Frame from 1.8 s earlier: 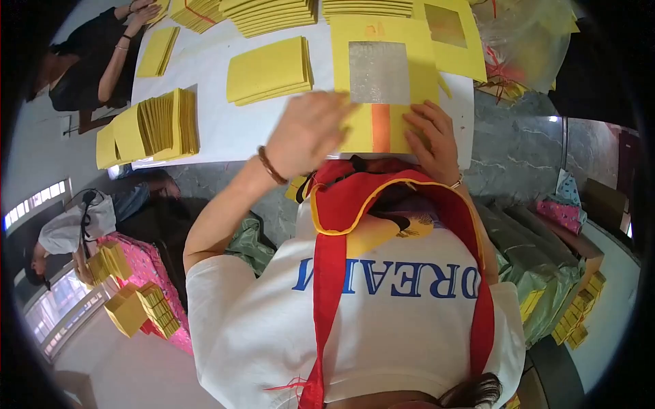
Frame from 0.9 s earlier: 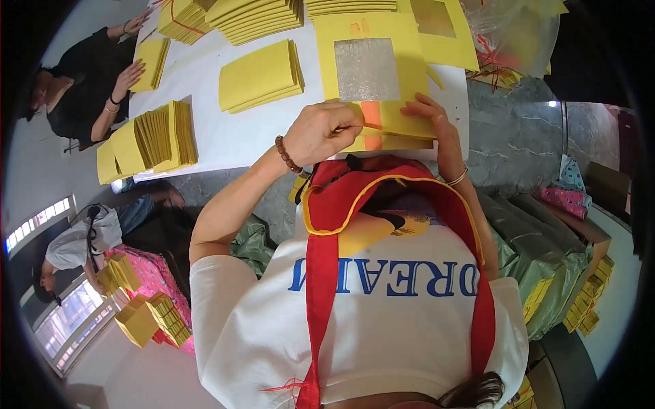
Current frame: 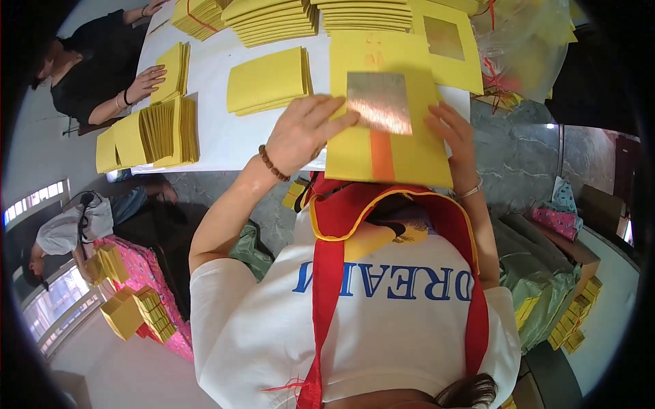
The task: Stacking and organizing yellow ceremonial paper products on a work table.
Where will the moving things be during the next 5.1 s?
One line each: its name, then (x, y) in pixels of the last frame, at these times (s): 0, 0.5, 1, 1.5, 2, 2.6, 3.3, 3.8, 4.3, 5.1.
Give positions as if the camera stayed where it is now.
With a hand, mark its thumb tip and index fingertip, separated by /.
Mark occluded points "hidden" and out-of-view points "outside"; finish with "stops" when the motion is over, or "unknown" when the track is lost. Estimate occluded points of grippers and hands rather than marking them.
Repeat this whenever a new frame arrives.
yellow joss paper sheaf with silver foil: (382, 110) (382, 106) (379, 107) (383, 106) (380, 107) (381, 106) (276, 63) (269, 74) stops
left hand: (328, 129)/(351, 112) (338, 125)/(336, 125) (338, 120)/(322, 89) (382, 131)/(390, 96) (394, 139)/(400, 102) (374, 147)/(387, 119) (266, 90)/(271, 62) (257, 95)/(267, 71) (265, 108)/(270, 78) (359, 167)/(371, 146)
right hand: (422, 142)/(429, 120) (412, 128)/(418, 104) (410, 123)/(418, 99) (410, 120)/(419, 99) (404, 155)/(412, 127) (389, 173)/(396, 135) (423, 144)/(420, 125) (414, 147)/(413, 128) stops

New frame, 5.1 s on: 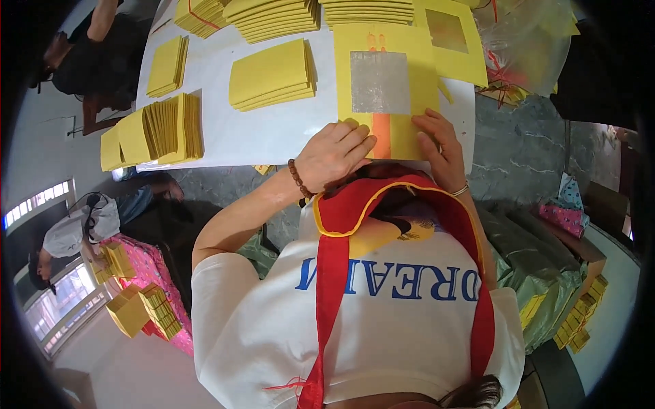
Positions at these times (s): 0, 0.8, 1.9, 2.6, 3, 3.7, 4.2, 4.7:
left hand: (363, 160)/(375, 139) (360, 137)/(359, 135) (343, 128)/(358, 110) (344, 122)/(344, 113) (348, 105)/(348, 101) (345, 92)/(329, 106) (346, 94)/(335, 81) (342, 100)/(333, 77)
right hand: (420, 139)/(416, 121) (436, 132)/(425, 116) (424, 142)/(433, 114) (421, 123)/(421, 113) (416, 124)/(421, 104) (413, 102)/(422, 82) (412, 102)/(418, 86) (412, 100)/(417, 86)

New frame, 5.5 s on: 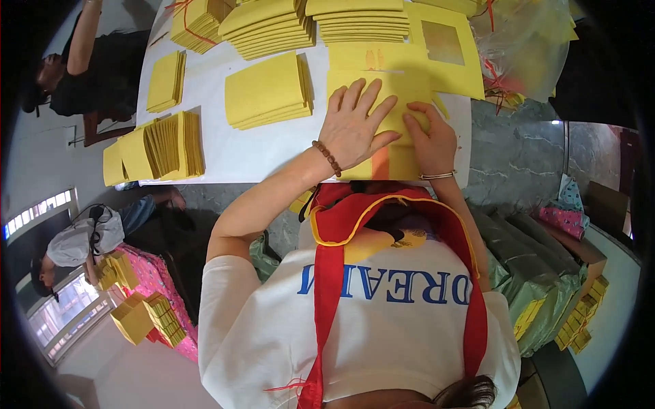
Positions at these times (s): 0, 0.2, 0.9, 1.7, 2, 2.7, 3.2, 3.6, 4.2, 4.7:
yellow joss paper sheaf with silver foil: (381, 107) (380, 108) (380, 108) (380, 107) (365, 100) (260, 78) (265, 88) (265, 87) (259, 85) (259, 85)
left hand: (394, 135)/(392, 99) (393, 136)/(392, 99) (387, 149)/(394, 111) (376, 139)/(391, 112) (347, 119)/(366, 93) (248, 103)/(258, 77) (264, 121)/(268, 90) (262, 125)/(266, 90) (365, 178)/(379, 140) (365, 178)/(377, 157)
right hand: (408, 116)/(412, 106) (413, 126)/(424, 107) (384, 175)/(391, 138) (409, 148)/(413, 115) (415, 148)/(427, 108) (394, 160)/(396, 131) (395, 160)/(397, 132) unknown

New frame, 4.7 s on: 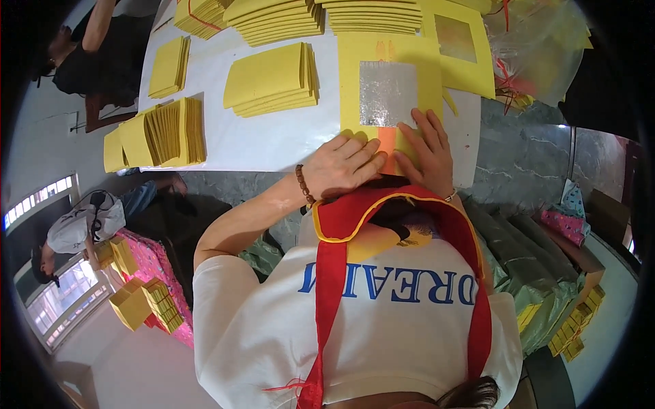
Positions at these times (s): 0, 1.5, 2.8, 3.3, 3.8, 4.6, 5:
left hand: (369, 172)/(382, 151) (370, 155)/(371, 152) (362, 154)/(366, 135) (364, 148)/(366, 132) (363, 144)/(366, 132) (368, 133)/(364, 123) (365, 159)/(376, 138)

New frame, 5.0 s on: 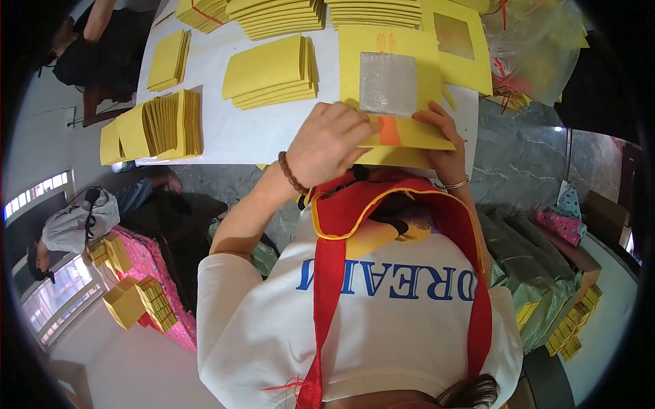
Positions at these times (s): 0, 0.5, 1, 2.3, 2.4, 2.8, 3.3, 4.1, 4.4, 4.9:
left hand: (364, 150)/(376, 129) (381, 138)/(393, 125) (374, 164)/(392, 155) (379, 143)/(382, 135) (380, 143)/(385, 132) (382, 138)/(389, 122) (381, 130)/(386, 118) (369, 168)/(391, 145) (370, 165)/(387, 142) (370, 131)/(372, 112)
right hand: (422, 139)/(420, 115) (418, 142)/(428, 105) (457, 119)/(436, 100) (417, 144)/(430, 104) (416, 144)/(429, 105) (416, 140)/(424, 109) (417, 138)/(429, 104) (430, 126)/(425, 108) (430, 121)/(424, 105) (432, 121)/(430, 100)

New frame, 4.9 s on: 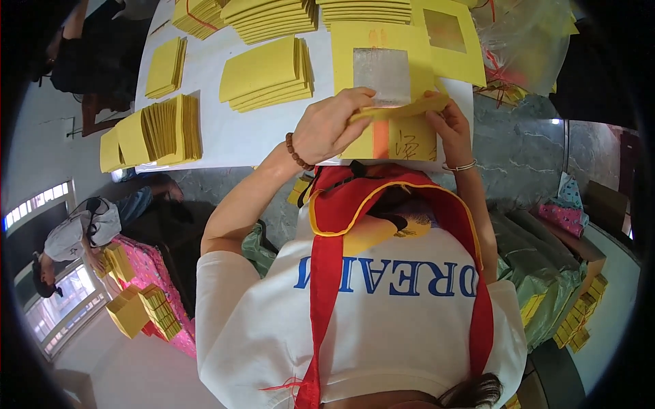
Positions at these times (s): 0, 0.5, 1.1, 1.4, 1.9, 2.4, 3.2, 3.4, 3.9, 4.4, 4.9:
yellow joss paper sheaf with silver foil: (384, 84) (387, 83) (383, 113) (386, 101) (381, 99) stops
left hand: (367, 126)/(368, 107) (345, 110)/(358, 88) (342, 142)/(347, 129) (345, 117)/(347, 110) (342, 107)/(329, 116) (342, 102)/(332, 108) (399, 133)/(411, 92) (398, 136)/(410, 93) (383, 119)/(389, 75) (404, 141)/(409, 99) (391, 140)/(405, 105)
right hand: (428, 114)/(425, 94) (433, 105)/(434, 84) (426, 155)/(425, 139) (427, 123)/(428, 104) (411, 116)/(415, 94) (409, 113)/(415, 95) (408, 112)/(414, 93) (409, 114)/(415, 94) (384, 164)/(385, 127) (381, 163)/(387, 134) (403, 164)/(411, 123)

